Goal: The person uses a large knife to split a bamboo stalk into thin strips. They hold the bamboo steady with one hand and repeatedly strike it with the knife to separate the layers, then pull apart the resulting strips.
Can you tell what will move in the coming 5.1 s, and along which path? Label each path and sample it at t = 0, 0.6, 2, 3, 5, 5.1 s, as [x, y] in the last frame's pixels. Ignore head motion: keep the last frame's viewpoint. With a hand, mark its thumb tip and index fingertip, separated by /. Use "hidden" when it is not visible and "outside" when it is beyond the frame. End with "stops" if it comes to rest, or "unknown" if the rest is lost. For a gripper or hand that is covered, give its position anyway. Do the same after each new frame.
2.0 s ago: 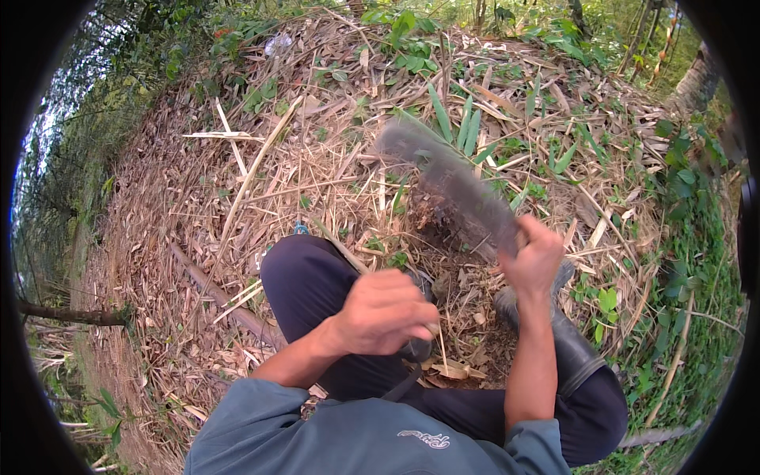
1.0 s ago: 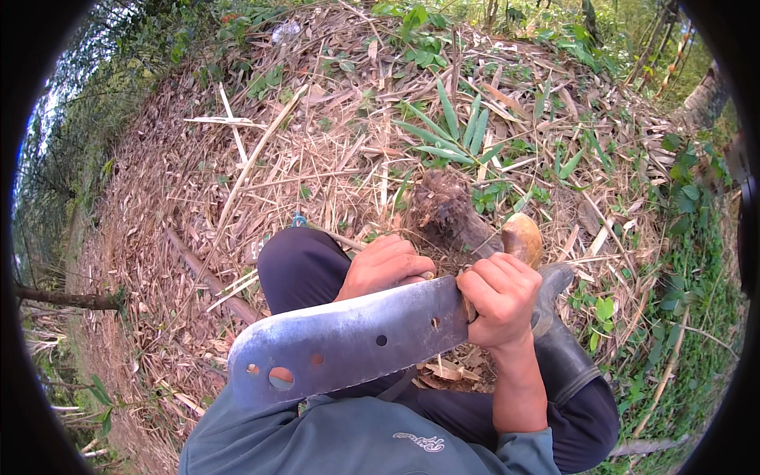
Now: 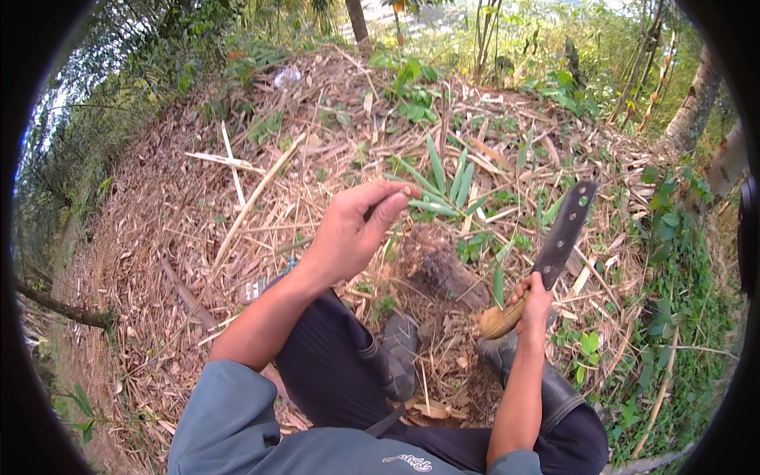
large knife with wooden handle: [546, 264] [501, 305] [483, 307] [479, 317] stops
thin green bamboo stick: [370, 214] [361, 213] [368, 242] [375, 226] [445, 219] [448, 221]
left hand: [408, 201]/[411, 193] [367, 133]/[386, 158] [316, 136]/[323, 146] [314, 128]/[320, 161] [427, 215]/[404, 211] [429, 218]/[405, 214]
right hand: [533, 271]/[527, 283] [493, 305]/[490, 314] [477, 283]/[504, 274] [412, 274]/[417, 292] [484, 241]/[498, 255] [487, 242]/[500, 259]

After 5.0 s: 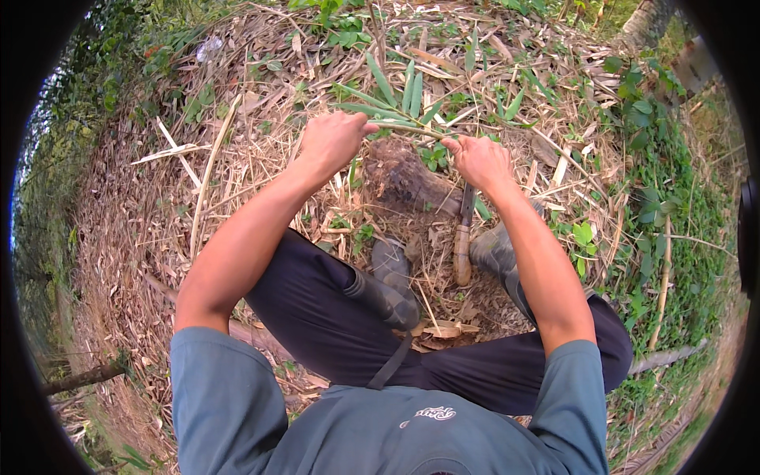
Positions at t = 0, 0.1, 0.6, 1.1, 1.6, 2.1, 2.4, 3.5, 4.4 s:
thin green bamboo stick: [398, 128] [402, 130] [493, 119] [504, 126] [495, 132] [444, 134] [421, 118] [374, 128] [368, 133]
left hand: [378, 129]/[353, 132] [380, 131]/[354, 134] [422, 34]/[441, 38] [467, 46]/[500, 43] [452, 39]/[478, 45] [374, 48]/[389, 67] [337, 41]/[354, 62] [303, 80]/[316, 82] [327, 76]/[338, 75]
right hand: [445, 141]/[464, 154] [449, 142]/[468, 157] [534, 197]/[524, 232] [524, 217]/[512, 231] [512, 219]/[504, 248] [478, 183]/[478, 200] [453, 158]/[453, 179] [394, 160]/[386, 178] [377, 162]/[367, 177]

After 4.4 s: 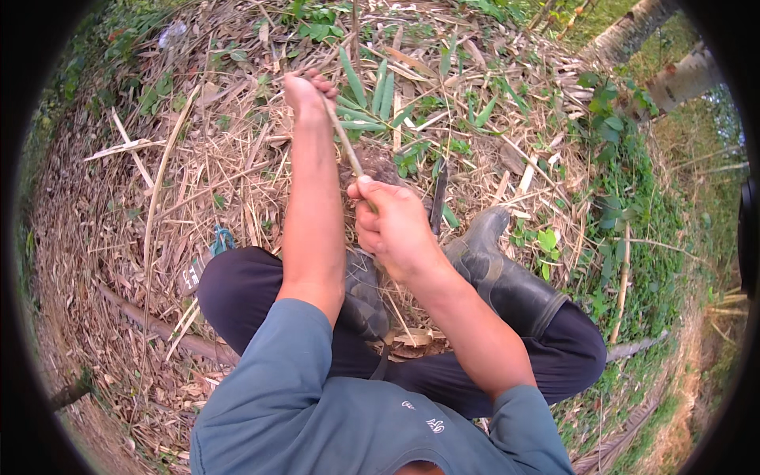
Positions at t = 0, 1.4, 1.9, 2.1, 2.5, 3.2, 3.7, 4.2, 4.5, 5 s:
thin green bamboo stick: [344, 140] [345, 106] [350, 96] [331, 102] [335, 106] [420, 85] [432, 80] [416, 78] [410, 78] [411, 73]
left hand: [298, 72]/[311, 72] [256, 57]/[266, 62] [263, 30]/[284, 45] [245, 42]/[258, 53] [211, 73]/[229, 80] [381, 46]/[406, 47] [394, 66]/[410, 60] [364, 48]/[380, 40] [353, 45]/[368, 40] [348, 40]/[362, 40]
right hand: [363, 178]/[350, 194] [380, 126]/[395, 142] [381, 128]/[383, 139] [384, 134]/[386, 150] [398, 132]/[407, 148] [467, 139]/[468, 146] [493, 124]/[498, 120] [458, 134]/[472, 106] [457, 138]/[473, 115] [469, 140]/[489, 132]

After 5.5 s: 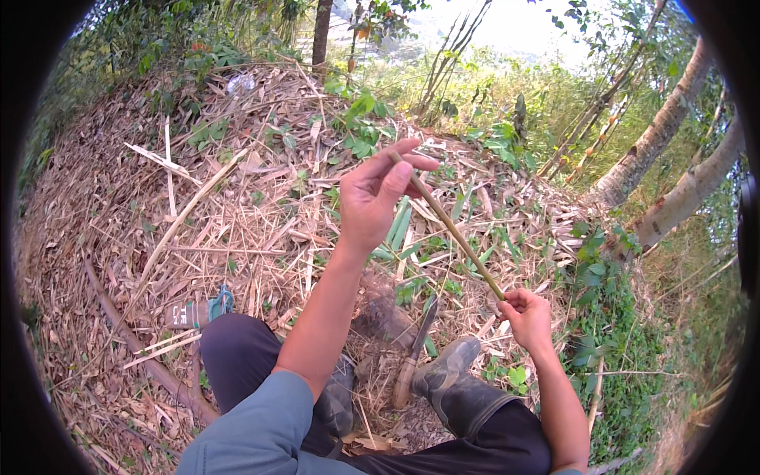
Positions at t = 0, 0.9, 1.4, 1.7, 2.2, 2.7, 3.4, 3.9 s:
thin green bamboo stick: [451, 228] [432, 236] [413, 259] [421, 262] [418, 279] [425, 238] [520, 324] [509, 315]
left hand: [404, 162]/[414, 139] [392, 152]/[410, 154] [376, 165]/[381, 188] [426, 179]/[408, 197] [449, 192]/[412, 212] [386, 146]/[389, 168] [226, 289]/[228, 291] [276, 329]/[277, 323]
right hand: [501, 303]/[503, 297] [469, 339]/[463, 331] [440, 299]/[446, 337] [440, 300]/[448, 332] [424, 300]/[430, 331] [457, 280]/[462, 314] [534, 358]/[524, 359] [529, 360]/[519, 363]

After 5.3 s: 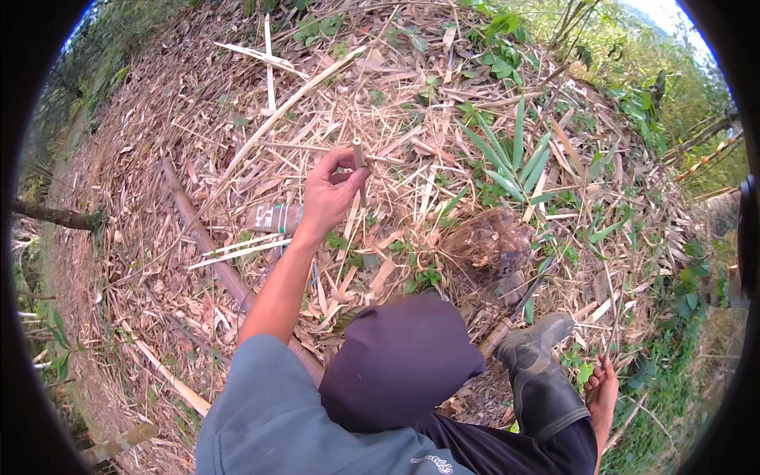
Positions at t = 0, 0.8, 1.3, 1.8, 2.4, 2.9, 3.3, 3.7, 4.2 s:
thin green bamboo stick: [613, 309] [665, 303] [596, 344] hidden hidden hidden hidden hidden hidden
short bamboo piece: [360, 166] [605, 227] hidden hidden hidden hidden hidden hidden hidden
small pale bamboo sliver: [427, 190] [427, 190] [427, 190] [427, 190] [427, 190] [427, 190] [427, 190] [434, 174] [430, 174]
left hand: [366, 172]/[359, 153] [622, 215]/[617, 220] [601, 288]/[592, 286] [551, 187]/[541, 182] [263, 228]/[265, 230] [319, 197]/[316, 196] [406, 178]/[405, 176] [430, 190]/[418, 188] [429, 182]/[423, 182]
right hand: [610, 358]/[602, 356] [649, 302]/[637, 310] [578, 352]/[578, 358] [542, 378]/[544, 381] [547, 374]/[562, 379] [577, 285]/[583, 280] [483, 216]/[498, 205] stops

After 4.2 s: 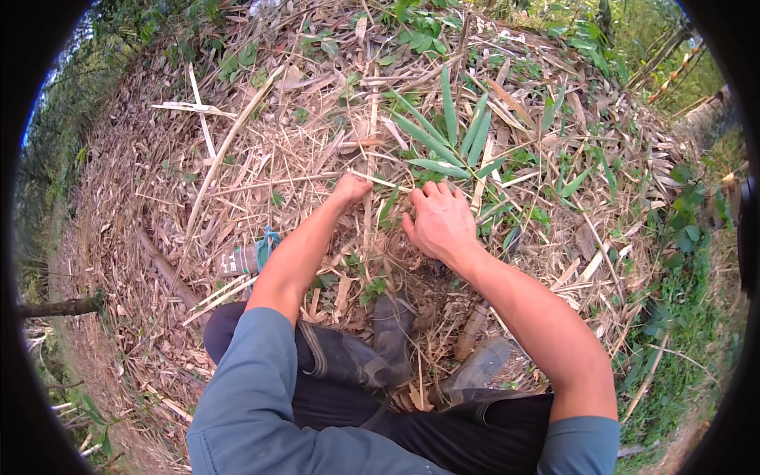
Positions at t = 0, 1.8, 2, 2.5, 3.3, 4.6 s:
straight flat bamboo strip: hidden [357, 149] [350, 147] [348, 126] stops
long wide bamboo strip: [223, 148] [223, 148] [223, 148] [233, 152] [229, 139] [361, 173]
left hand: [385, 189]/[380, 190] [357, 198]/[375, 190] [347, 188]/[366, 181] [219, 208]/[218, 207] [197, 196]/[194, 205] [403, 253]/[423, 261]
right hand: [423, 216]/[435, 204] [425, 217]/[434, 203] [426, 220]/[435, 207] [433, 216]/[439, 206] [433, 219]/[438, 207] [463, 262]/[455, 270]

